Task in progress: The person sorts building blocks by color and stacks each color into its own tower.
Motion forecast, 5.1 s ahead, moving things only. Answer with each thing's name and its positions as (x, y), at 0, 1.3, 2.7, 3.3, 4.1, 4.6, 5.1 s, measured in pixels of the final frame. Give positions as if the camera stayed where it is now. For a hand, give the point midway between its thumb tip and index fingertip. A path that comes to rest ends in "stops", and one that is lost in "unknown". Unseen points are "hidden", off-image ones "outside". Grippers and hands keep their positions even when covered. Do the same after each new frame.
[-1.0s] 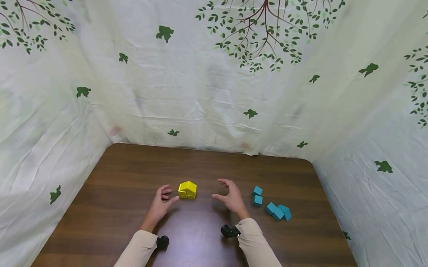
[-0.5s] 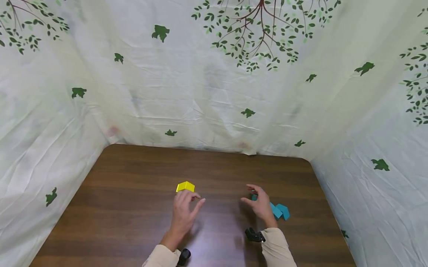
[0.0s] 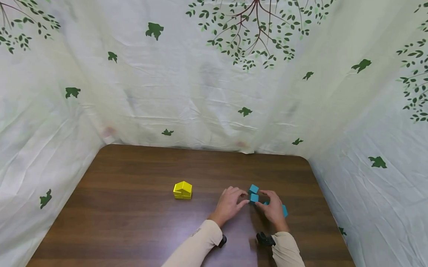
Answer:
blue cube block: (254, 199) (254, 199) (211, 196) (207, 194) stops
left hand: (241, 198) (245, 198) (202, 195) (199, 194) stops
right hand: (252, 196) (249, 198) (205, 197) (202, 196) (203, 196) (213, 193) (244, 188)

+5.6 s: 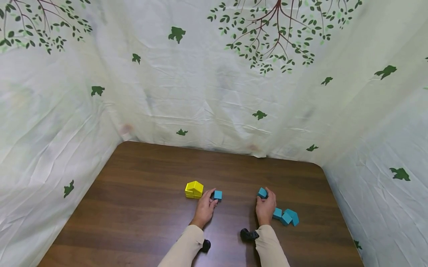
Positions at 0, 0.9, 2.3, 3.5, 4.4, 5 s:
blue cube block: (262, 193) (239, 193) (225, 196) stops
right hand: (256, 192) (234, 193) (220, 195) (268, 207) (270, 212) (266, 209)

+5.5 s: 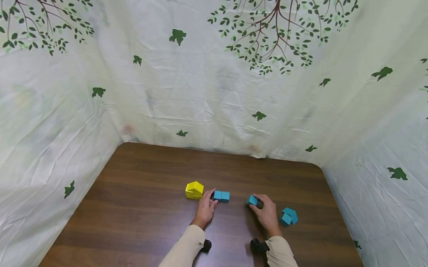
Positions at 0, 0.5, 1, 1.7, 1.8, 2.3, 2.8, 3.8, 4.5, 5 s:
blue cube block: (252, 201) (238, 193) (228, 191) (218, 192) stops
blue cube block: (286, 220) (286, 220) (286, 220) (286, 220) (286, 220) (286, 220) (286, 220) (286, 220) (283, 222) (276, 217)
right hand: (246, 200) (230, 193) (220, 190) (212, 192) (212, 191) (212, 192) (232, 193) (274, 213) (276, 220) (267, 216)

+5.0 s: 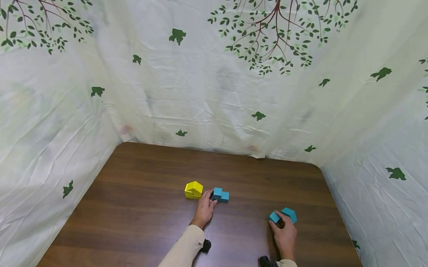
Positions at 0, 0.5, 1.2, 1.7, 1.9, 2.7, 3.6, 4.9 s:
blue cube block: (275, 217) (258, 208) (238, 192) (229, 192) (227, 192) stops
right hand: (267, 216) (251, 207) (230, 191) (222, 191) (220, 192) (219, 192) (259, 200) (284, 212)

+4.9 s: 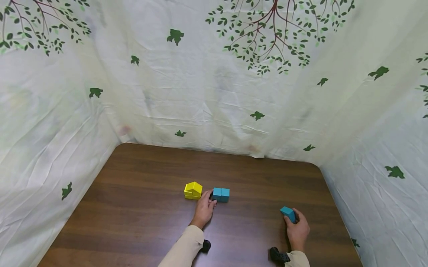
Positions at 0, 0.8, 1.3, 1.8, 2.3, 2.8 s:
blue triangular roof block: (288, 214) (260, 204) (247, 195) (237, 189) (225, 189) (221, 191)
right hand: (284, 212) (255, 203) (242, 194) (232, 188) (220, 187) (215, 189)

